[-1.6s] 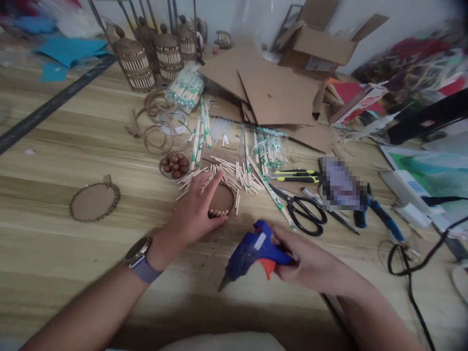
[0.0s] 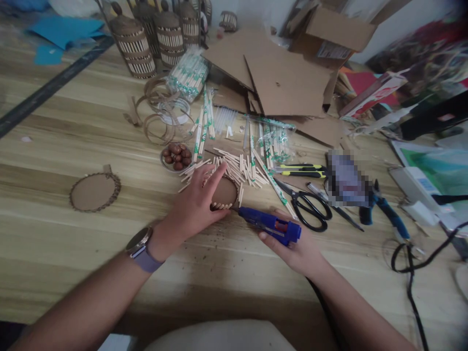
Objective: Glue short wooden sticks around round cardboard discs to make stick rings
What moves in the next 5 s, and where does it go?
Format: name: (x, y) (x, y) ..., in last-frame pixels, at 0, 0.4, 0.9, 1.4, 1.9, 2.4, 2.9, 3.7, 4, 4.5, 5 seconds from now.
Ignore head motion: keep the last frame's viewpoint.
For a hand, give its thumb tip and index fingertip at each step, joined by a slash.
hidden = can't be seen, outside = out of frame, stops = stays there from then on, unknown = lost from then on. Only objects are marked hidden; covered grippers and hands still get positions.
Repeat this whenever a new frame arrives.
blue hot glue gun: (270, 224) (269, 225) (270, 224) (278, 231) (257, 245) stops
short wooden stick: (241, 196) (241, 196) (241, 196) (241, 196) (246, 203) (255, 208) (245, 206) (237, 208) stops
right hand: (257, 230)/(265, 239) (256, 230)/(262, 237) (256, 230)/(263, 237) (279, 242)/(273, 243) (254, 207)/(244, 207) (260, 208)/(251, 206) (250, 205)/(246, 209) (233, 207)/(230, 212) (231, 207)/(227, 213) (229, 207)/(228, 211) (249, 252)/(266, 245)

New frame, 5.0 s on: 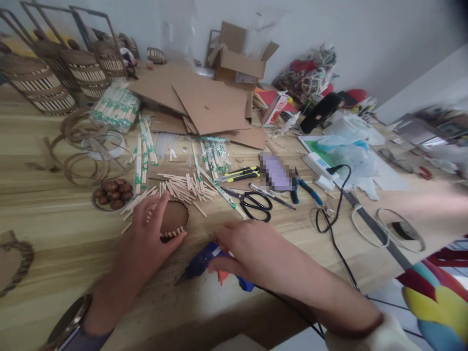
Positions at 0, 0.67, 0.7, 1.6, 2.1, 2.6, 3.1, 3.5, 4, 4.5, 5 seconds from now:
blue hot glue gun: (211, 257) (241, 225) (239, 221) (228, 230) (221, 235) (218, 234) (219, 234) (221, 258) stops
short wooden stick: (200, 209) (200, 209) (200, 209) (200, 209) (200, 209) (200, 209) (200, 209) (200, 209) (200, 209) (199, 208) (186, 231)
right hand: (207, 268)/(222, 254) (237, 258)/(231, 246) (235, 252)/(230, 244) (219, 243)/(226, 246) (214, 243)/(221, 244) (212, 242)/(219, 245) (211, 242)/(218, 243) (224, 264)/(233, 257) (225, 226)/(233, 227) (205, 210)/(199, 205) (194, 227)/(188, 231)

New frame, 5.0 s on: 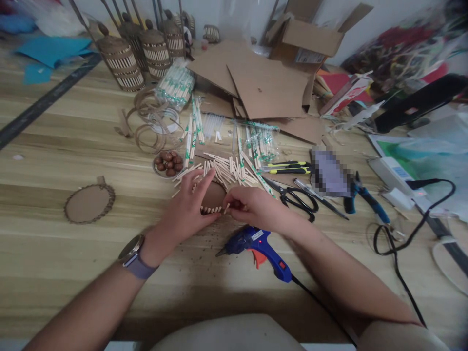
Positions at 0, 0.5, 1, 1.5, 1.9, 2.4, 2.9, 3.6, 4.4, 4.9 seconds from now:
blue hot glue gun: (254, 242) (254, 242) (254, 242) (254, 242) (288, 225) (263, 215) (256, 218) (255, 218) (264, 219) (240, 255)
right hand: (232, 209)/(226, 211) (226, 209)/(225, 213) (225, 209)/(224, 212) (270, 253)/(279, 251) (278, 247)/(279, 236) (251, 222)/(252, 224) (248, 227)/(252, 229) (246, 226)/(252, 229) (257, 235)/(257, 234) (242, 272)/(243, 245)

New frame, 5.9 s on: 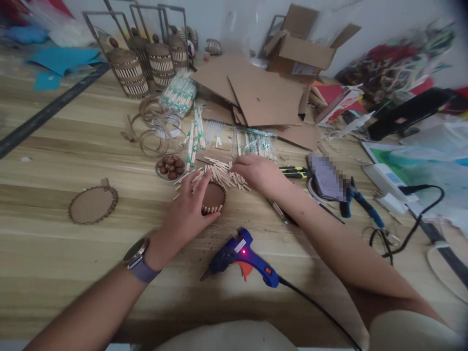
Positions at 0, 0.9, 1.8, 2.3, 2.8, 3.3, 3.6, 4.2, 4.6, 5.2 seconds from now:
blue hot glue gun: (238, 252) (238, 252) (238, 252) (238, 252) (238, 251) (281, 213) (267, 214) (259, 221) stops
short wooden stick: hidden (230, 202) (222, 208) (222, 207) (220, 206) hidden hidden hidden hidden hidden
right hand: (242, 172)/(232, 178) (230, 204)/(227, 200) (224, 206)/(221, 210) (223, 207)/(220, 207) (258, 276)/(260, 263) (268, 230)/(267, 228) (253, 225)/(255, 225) (250, 229)/(253, 228) stops

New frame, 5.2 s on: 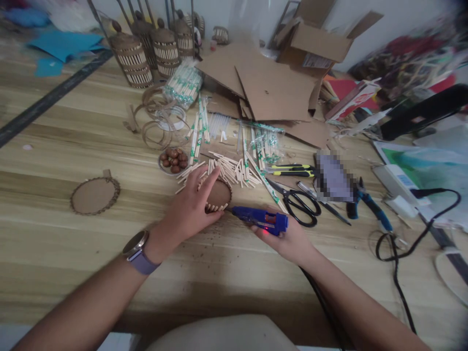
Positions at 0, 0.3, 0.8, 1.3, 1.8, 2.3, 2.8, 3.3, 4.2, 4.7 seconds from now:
blue hot glue gun: (260, 219) (271, 211) (249, 241) (248, 234) stops
short wooden stick: hidden hidden hidden hidden hidden hidden (237, 197) (229, 205) stops
right hand: (251, 225)/(257, 228) (255, 220)/(259, 219) (250, 250)/(253, 239) (254, 206)/(253, 203) (238, 165)/(237, 167) (239, 168)/(236, 172) (238, 199)/(236, 198) (231, 206)/(227, 206) (229, 203)/(226, 206) (227, 204)/(225, 206)

